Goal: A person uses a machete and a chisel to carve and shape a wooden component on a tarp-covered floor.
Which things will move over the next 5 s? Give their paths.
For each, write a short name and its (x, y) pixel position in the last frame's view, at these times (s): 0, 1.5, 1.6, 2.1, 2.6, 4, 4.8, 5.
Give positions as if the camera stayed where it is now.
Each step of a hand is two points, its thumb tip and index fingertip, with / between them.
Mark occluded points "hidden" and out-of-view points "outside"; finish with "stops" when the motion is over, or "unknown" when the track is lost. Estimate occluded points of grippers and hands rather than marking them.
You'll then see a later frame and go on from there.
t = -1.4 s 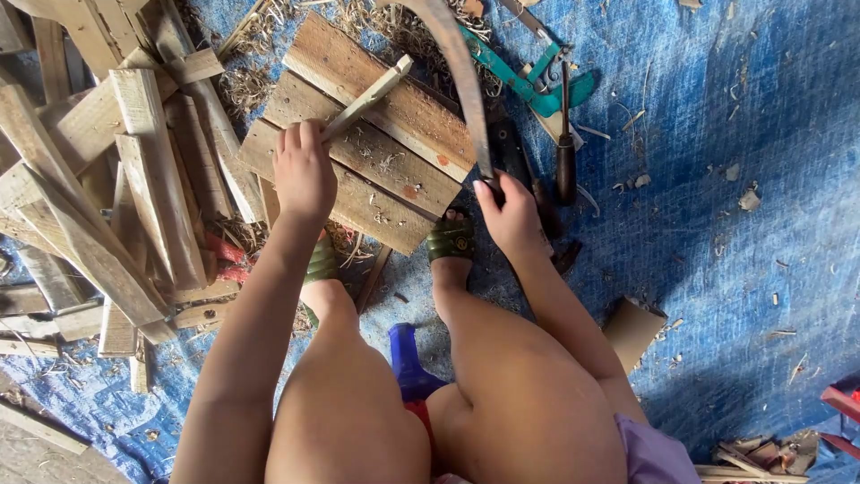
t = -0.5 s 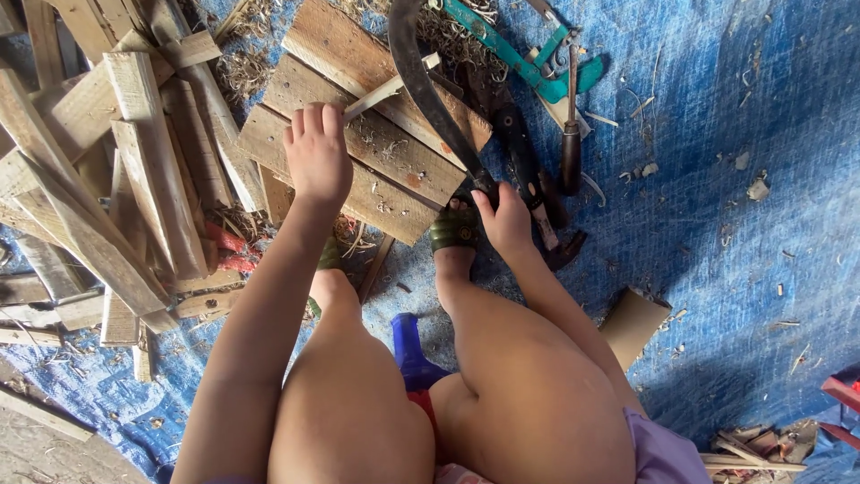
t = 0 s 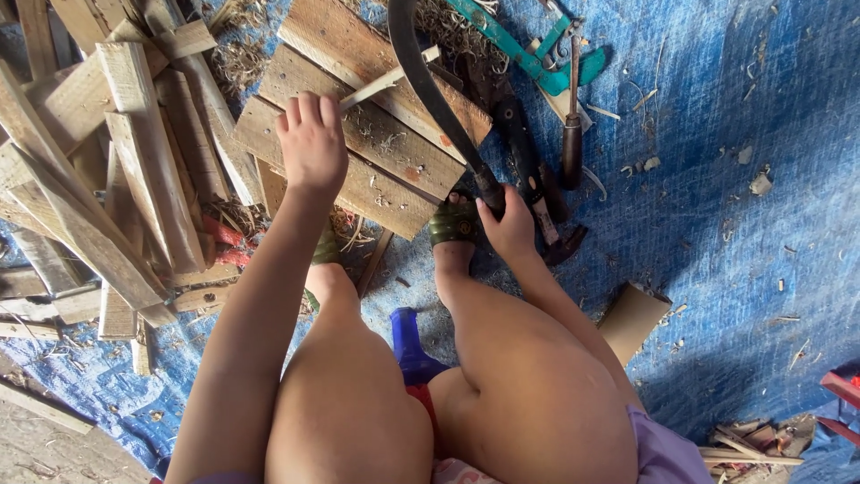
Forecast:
curved machete with dark handle: (454, 132) (451, 118) (450, 115) (515, 91) (446, 111) (458, 113) (439, 116) (439, 113)
small notched wooden slat: (375, 87) (358, 80) (362, 79) (367, 72) (357, 80) (366, 98) (360, 93) (360, 90)
left hand: (334, 113)/(330, 109) (333, 105)/(326, 112) (333, 109)/(326, 115) (331, 106)/(327, 116) (327, 108)/(324, 116) (357, 144)/(324, 105) (344, 118)/(331, 117) (344, 117)/(331, 116)
right hand: (479, 199)/(494, 188) (462, 154)/(471, 179) (466, 157)/(476, 183) (514, 142)/(505, 160) (461, 153)/(467, 175) (467, 158)/(459, 182) (452, 156)/(460, 181) (454, 154)/(464, 180)

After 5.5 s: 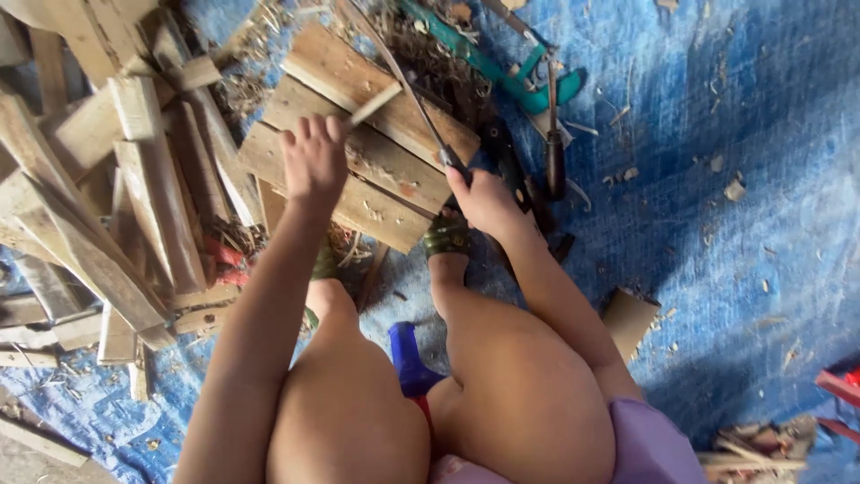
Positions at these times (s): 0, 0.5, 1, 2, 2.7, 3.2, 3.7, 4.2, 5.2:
curved machete with dark handle: (438, 136) (437, 137) (435, 139) (432, 144) (427, 145) (469, 121) (430, 144) (475, 113) (442, 120)
left hand: (338, 142)/(334, 139) (342, 137)/(332, 136) (344, 133)/(332, 136) (342, 143)/(328, 146) (344, 148)/(326, 145) (339, 148)/(326, 146) (341, 151)/(330, 147) (335, 145)/(325, 145) (332, 145)/(317, 144)
right hand: (447, 168)/(461, 198) (452, 171)/(457, 195) (449, 177)/(464, 189) (446, 177)/(458, 202) (444, 183)/(454, 202) (476, 173)/(475, 176) (444, 176)/(454, 194) (479, 168)/(476, 176) (455, 174)/(458, 178)

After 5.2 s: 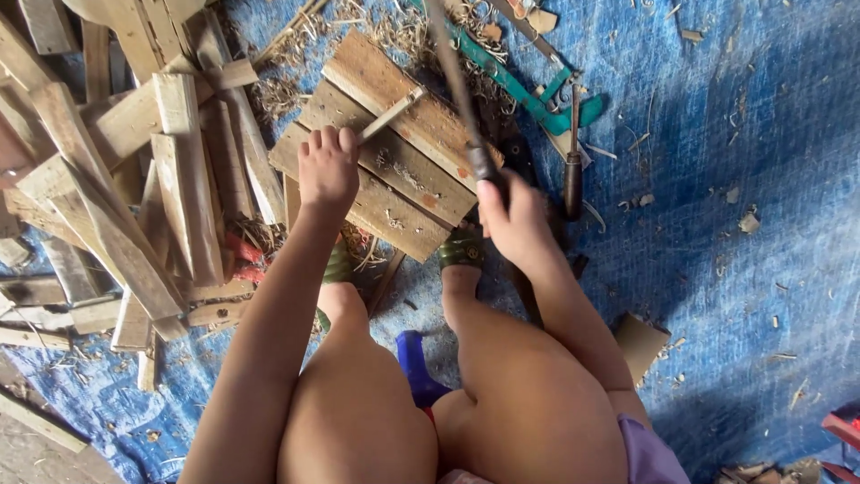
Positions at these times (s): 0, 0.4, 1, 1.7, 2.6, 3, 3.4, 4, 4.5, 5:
curved machete with dark handle: (473, 132) (447, 156) (446, 156) (450, 158) (446, 158) (448, 153) (448, 143) (445, 157) (449, 163) (463, 138)
right hand: (482, 185)/(484, 189) (457, 190)/(469, 217) (459, 191)/(466, 218) (460, 193)/(463, 227) (458, 193)/(464, 222) (463, 196)/(470, 216) (455, 181)/(460, 212) (460, 200)/(467, 219) (462, 199)/(473, 224) (473, 187)/(478, 199)

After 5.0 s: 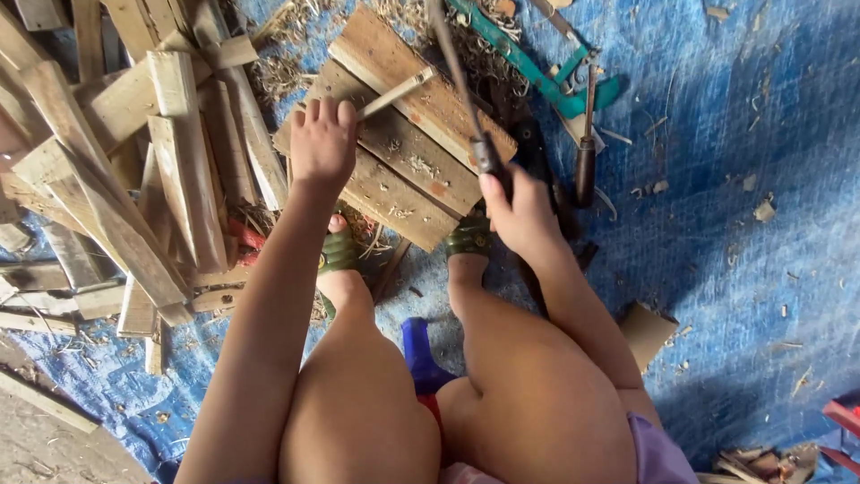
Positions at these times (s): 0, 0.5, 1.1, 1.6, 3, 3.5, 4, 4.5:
curved machete with dark handle: (477, 124) (459, 140) (461, 142) (462, 142) (484, 124) (463, 160) (482, 117) (462, 154)
right hand: (487, 176)/(491, 188) (469, 179)/(474, 208) (469, 176)/(484, 202) (469, 179)/(476, 212) (492, 185)/(500, 193) (467, 195)/(472, 221) (488, 173)/(500, 183) (469, 192)/(478, 220)

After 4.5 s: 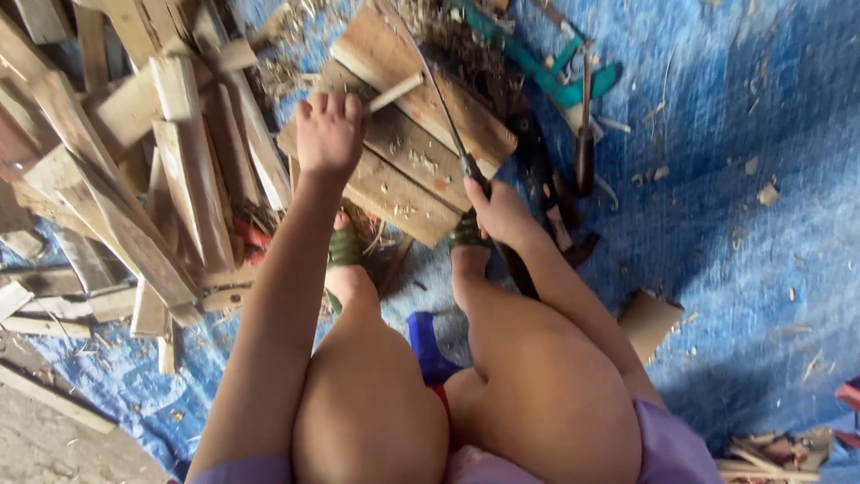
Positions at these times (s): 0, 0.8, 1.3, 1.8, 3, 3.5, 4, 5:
curved machete with dark handle: (460, 144) (463, 126) (460, 136) (504, 121) (459, 132) (458, 139) (472, 136) (461, 137)
left hand: (369, 122)/(350, 114) (370, 114)/(348, 110) (367, 119)/(346, 112) (365, 118)/(347, 114) (369, 119)/(349, 110) (374, 126)/(349, 115) (389, 143)/(366, 102) (379, 124)/(360, 117)
right hand: (467, 181)/(478, 209) (471, 164)/(485, 197) (469, 176)/(476, 203) (500, 179)/(502, 178) (471, 169)/(483, 196) (467, 178)/(472, 204) (478, 176)/(473, 202) (469, 176)/(477, 202)

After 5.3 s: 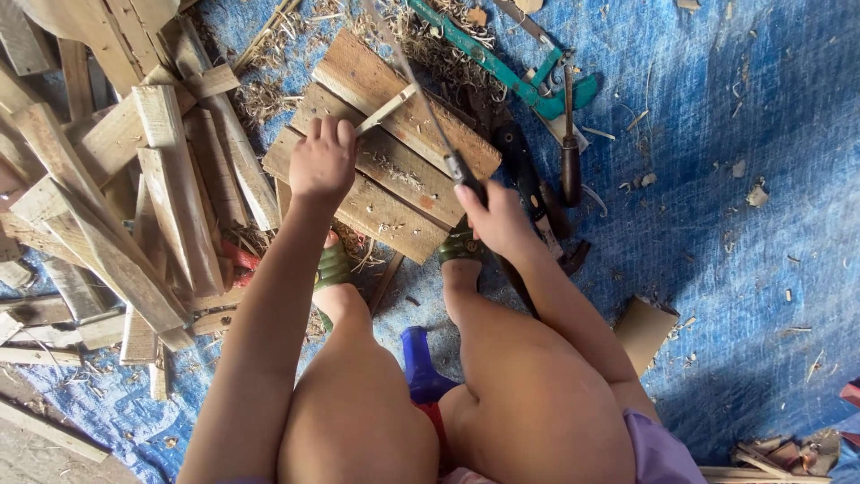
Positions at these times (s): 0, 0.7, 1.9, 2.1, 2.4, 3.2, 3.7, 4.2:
curved machete with dark handle: (446, 142) (449, 159) (474, 129) (445, 148) (442, 153) (438, 153) (444, 133) (436, 152)
right hand: (461, 192)/(467, 206) (457, 192)/(464, 224) (483, 182)/(488, 191) (452, 179)/(466, 224) (449, 188)/(462, 237) (450, 187)/(462, 218) (455, 179)/(470, 198) (447, 186)/(462, 211)

